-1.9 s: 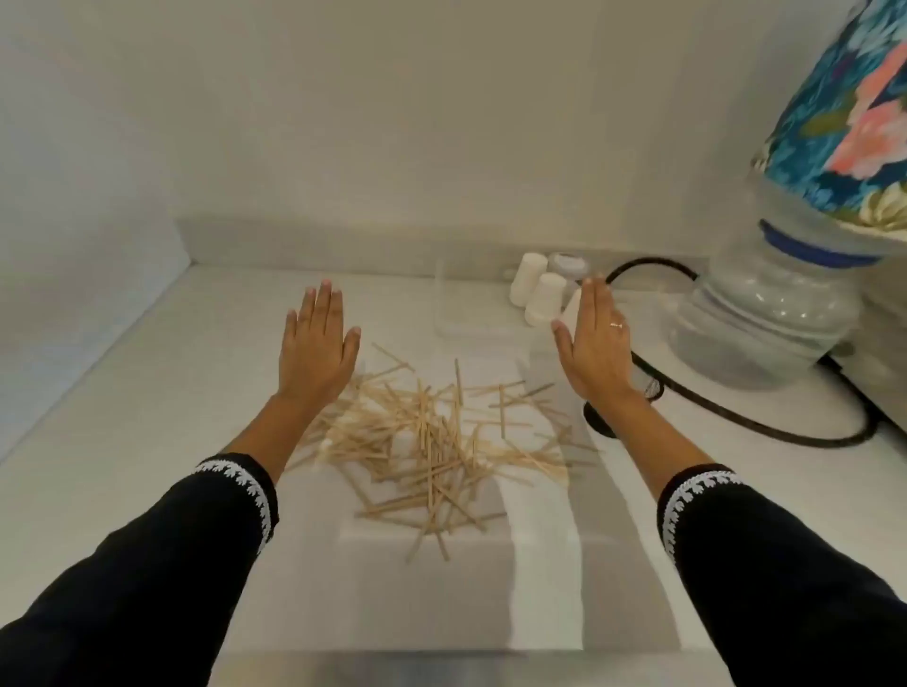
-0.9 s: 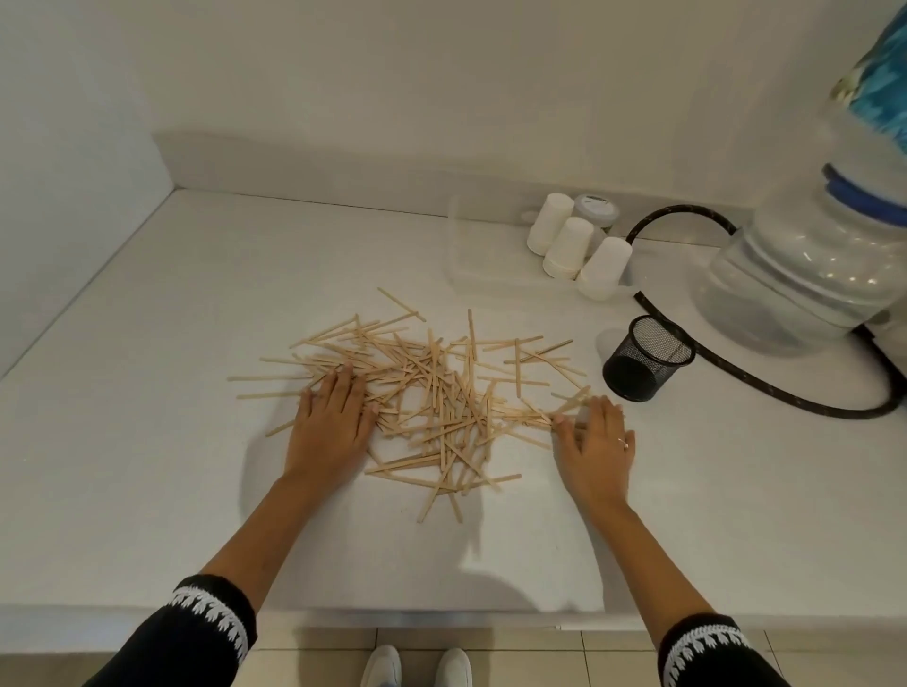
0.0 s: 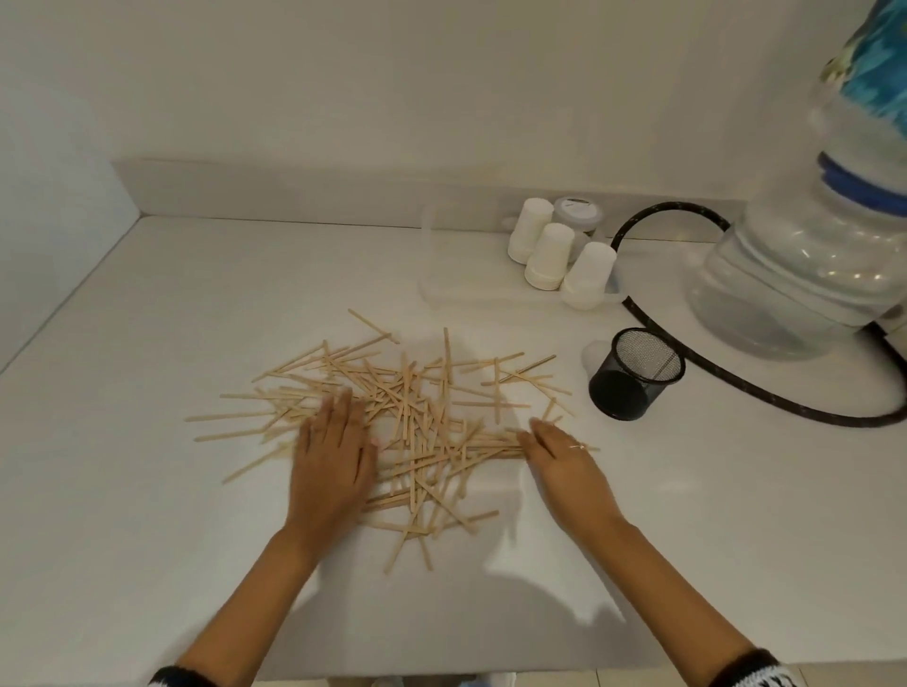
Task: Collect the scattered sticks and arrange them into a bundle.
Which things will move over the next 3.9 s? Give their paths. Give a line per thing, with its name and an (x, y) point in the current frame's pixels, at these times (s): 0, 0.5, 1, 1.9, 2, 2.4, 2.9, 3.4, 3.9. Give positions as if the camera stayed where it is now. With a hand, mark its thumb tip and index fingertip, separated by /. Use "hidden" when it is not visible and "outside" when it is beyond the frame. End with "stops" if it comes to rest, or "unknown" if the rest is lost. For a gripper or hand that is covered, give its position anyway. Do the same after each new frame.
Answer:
pile of wooden sticks: (397, 422) (366, 409) stops
bundle of wooden sticks: (493, 448) (521, 436) (542, 409) (469, 384) (480, 373) (504, 387) (459, 432) (441, 445) (441, 446)
left hand: (370, 438)/(358, 397) (481, 426)/(454, 392) (467, 411)/(453, 383) (482, 336)/(490, 381) (503, 327)/(498, 375) (549, 352)/(537, 368) (477, 379)/(462, 408) (454, 400)/(457, 418) (447, 401)/(457, 420)
right hand: (537, 458)/(525, 423) (551, 444)/(531, 431) (555, 429)/(550, 431) (520, 416)/(502, 429) (518, 422)/(494, 427) (520, 401)/(489, 388) (524, 407)/(511, 395) (545, 379)/(509, 351) (547, 400)/(539, 404)

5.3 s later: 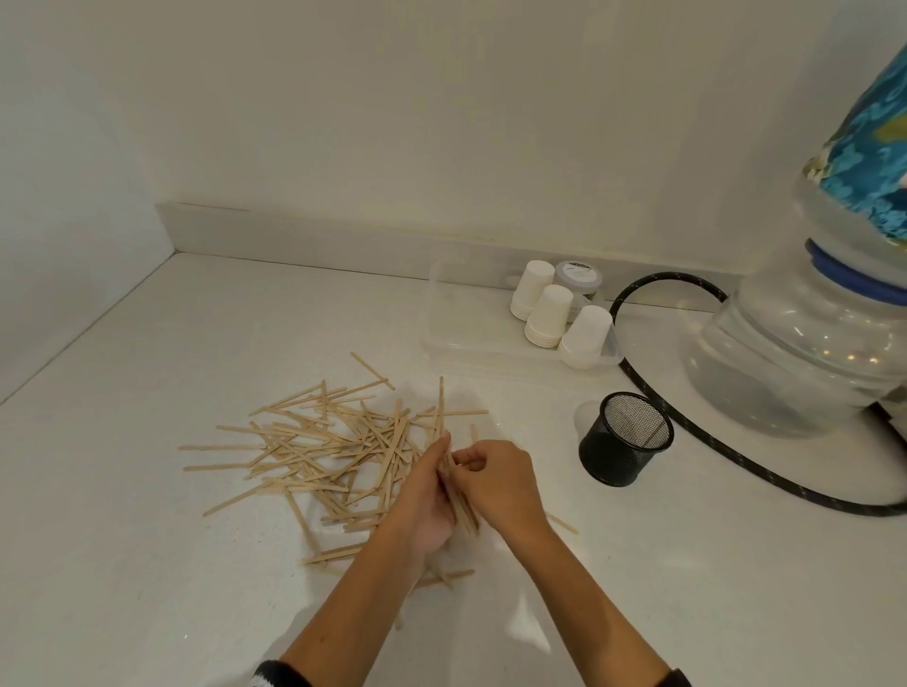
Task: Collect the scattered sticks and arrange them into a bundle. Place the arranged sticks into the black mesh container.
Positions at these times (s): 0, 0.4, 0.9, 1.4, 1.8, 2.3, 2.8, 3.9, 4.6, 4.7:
pile of wooden sticks: (351, 453) (351, 453) (351, 453) (351, 453) (351, 453) (351, 453) (351, 453) (345, 465) (297, 455) (297, 455)
bundle of wooden sticks: (456, 493) (443, 448) (459, 454) (450, 453) (575, 387) (643, 424) (622, 438) stops
left hand: (452, 436)/(483, 457) (471, 404)/(459, 443) (498, 423)/(498, 449) (448, 405)/(468, 444) (494, 416)/(493, 407) (484, 463)/(469, 423) (482, 464)/(468, 425) (370, 480)/(378, 449) (336, 484)/(356, 492) (338, 482)/(358, 490)
right hand: (453, 460)/(450, 458) (486, 487)/(463, 492) (482, 476)/(459, 467) (482, 478)/(477, 468) (614, 396)/(615, 383) (650, 402)/(638, 397) (646, 384)/(635, 376) (469, 498)/(465, 522) (448, 503)/(514, 496) (426, 503)/(492, 488)

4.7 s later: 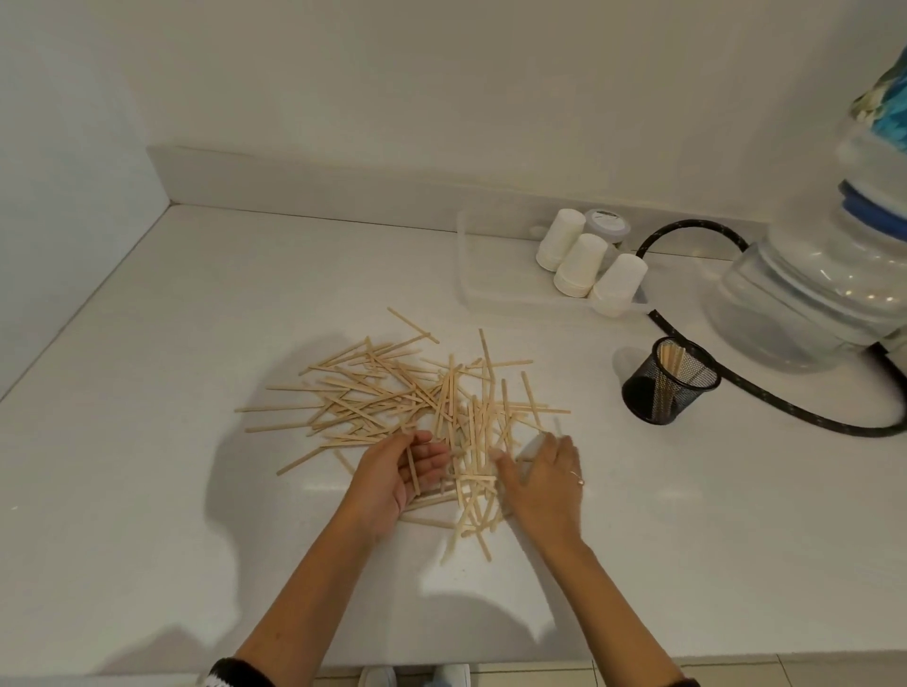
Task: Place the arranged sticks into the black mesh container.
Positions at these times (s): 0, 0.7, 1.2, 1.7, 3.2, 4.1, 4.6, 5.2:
bundle of wooden sticks: (479, 475) (501, 446) (515, 429) (513, 413) (482, 382) (499, 398) (444, 404) (413, 466)
left hand: (413, 434)/(435, 441) (411, 431)/(433, 433) (422, 432)/(443, 437) (427, 435)/(443, 432) (496, 336)/(486, 378) (532, 366)/(522, 398) (458, 359)/(452, 396) (429, 416)/(429, 439)
right hand: (498, 449)/(553, 432) (484, 454)/(482, 435) (520, 439)/(505, 429) (510, 422)/(519, 439) (506, 417)/(480, 417) (519, 401)/(496, 394) (514, 419)/(498, 414) (569, 504)/(565, 495)

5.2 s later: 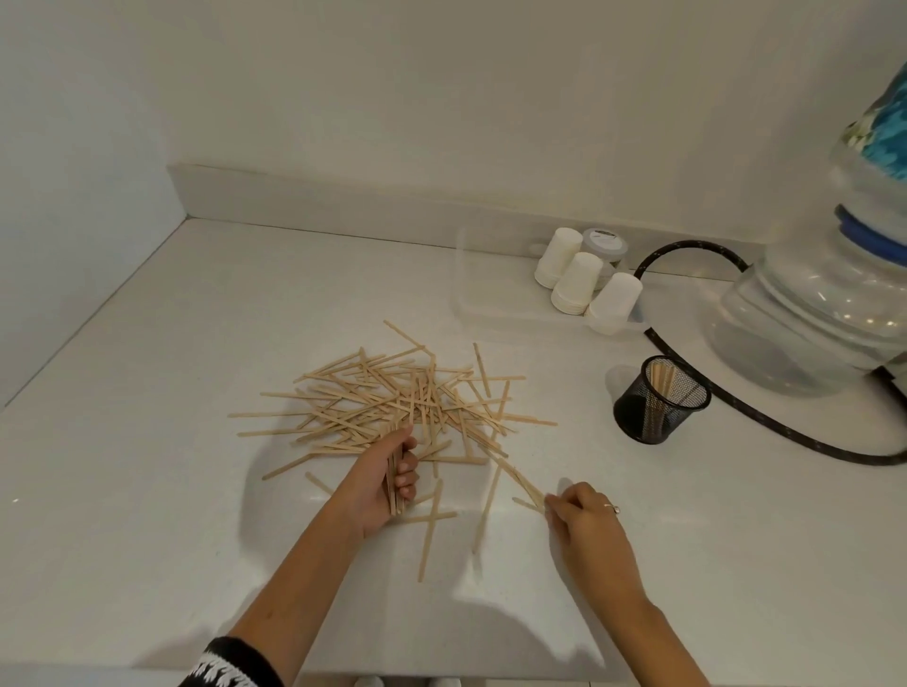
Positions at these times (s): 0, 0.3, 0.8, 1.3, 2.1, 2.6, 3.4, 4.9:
bundle of wooden sticks: (394, 475) (394, 476) (394, 478) (430, 471) (440, 412) (441, 413) (405, 433) (662, 392)
left hand: (414, 427)/(413, 449) (413, 427)/(415, 449) (412, 429)/(414, 451) (435, 408)/(462, 443) (472, 368)/(453, 411) (480, 380)/(478, 385) (388, 378)/(442, 409) (592, 439)/(573, 411)
right hand: (552, 521)/(549, 511) (543, 511)/(541, 499) (548, 485)/(537, 480) (468, 468)/(463, 465) (472, 458)/(439, 465) (470, 435)/(443, 427) (433, 450)/(429, 435) (667, 367)/(649, 360)

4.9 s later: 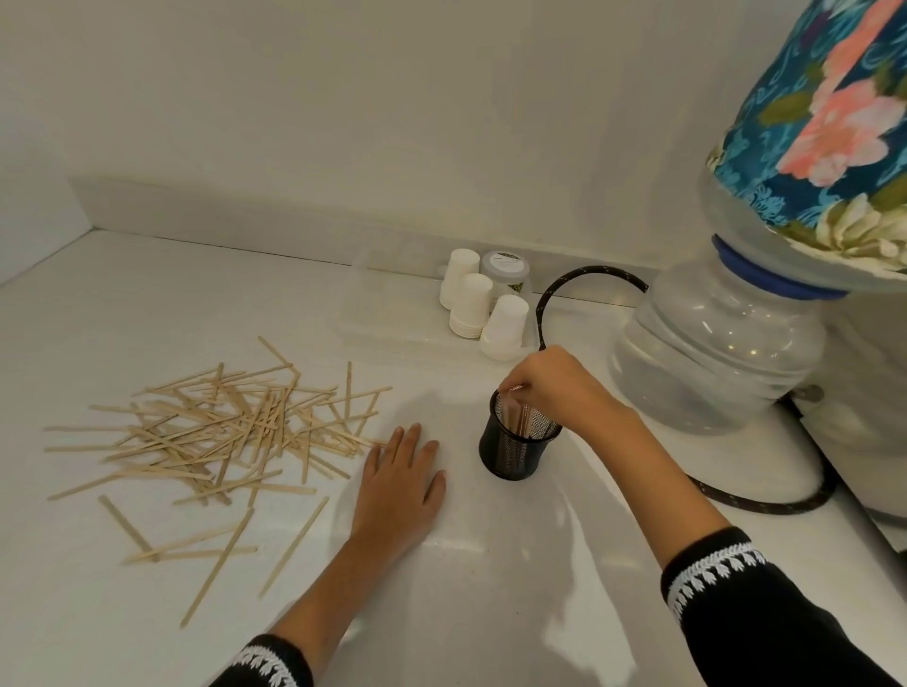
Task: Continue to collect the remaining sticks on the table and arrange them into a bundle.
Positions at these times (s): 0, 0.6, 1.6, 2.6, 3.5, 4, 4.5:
bundle of wooden sticks: hidden hidden (321, 437) (327, 430) (324, 436) (294, 419) (261, 396)
left hand: (439, 470)/(432, 439) (372, 472)/(380, 436) (195, 460)/(213, 430) (194, 453)/(213, 428) (203, 388)/(206, 349) (271, 357)/(291, 373) (238, 351)/(249, 381)
right hand: (511, 393)/(498, 385) (423, 439)/(419, 428) (279, 456)/(296, 436) (314, 437)/(314, 430) (285, 437)/(290, 428) (245, 400)/(250, 394) (243, 411)/(229, 412)

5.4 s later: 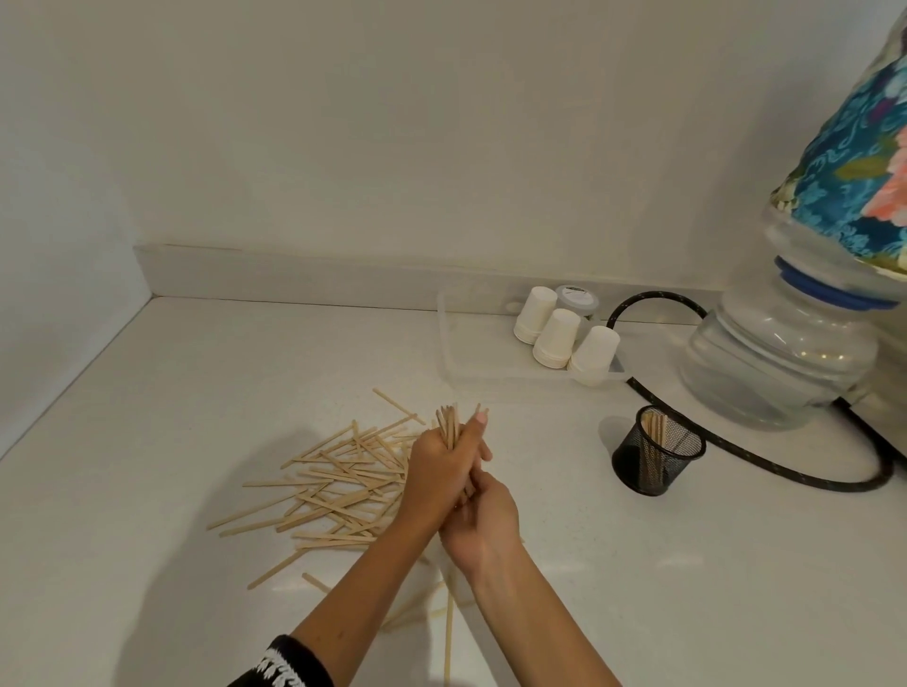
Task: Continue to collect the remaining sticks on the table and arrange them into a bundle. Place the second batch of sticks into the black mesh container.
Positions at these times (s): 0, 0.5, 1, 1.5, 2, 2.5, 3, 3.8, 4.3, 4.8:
bundle of wooden sticks: (455, 453) (465, 444) (627, 388) (671, 435) (654, 445) stops
small bunch of wooden sticks: hidden hidden hidden hidden hidden hidden (510, 583) (516, 604) (512, 586) (549, 582)
left hand: (482, 415)/(488, 461) (476, 403)/(500, 448) (598, 437)/(560, 416) (591, 493)/(567, 459) (589, 491)/(568, 458) (516, 502)/(522, 479) (461, 611)/(419, 585) (411, 593)/(410, 594) (509, 557)/(507, 558) (426, 531)/(420, 515)
right hand: (465, 462)/(442, 448) (503, 473)/(490, 464) (681, 399)/(681, 385) (705, 411)/(688, 412) (696, 393)/(670, 382) (589, 518)/(581, 503) (497, 570)/(519, 594) (528, 598)/(522, 603) (508, 557)/(495, 559) (537, 533)/(536, 537)

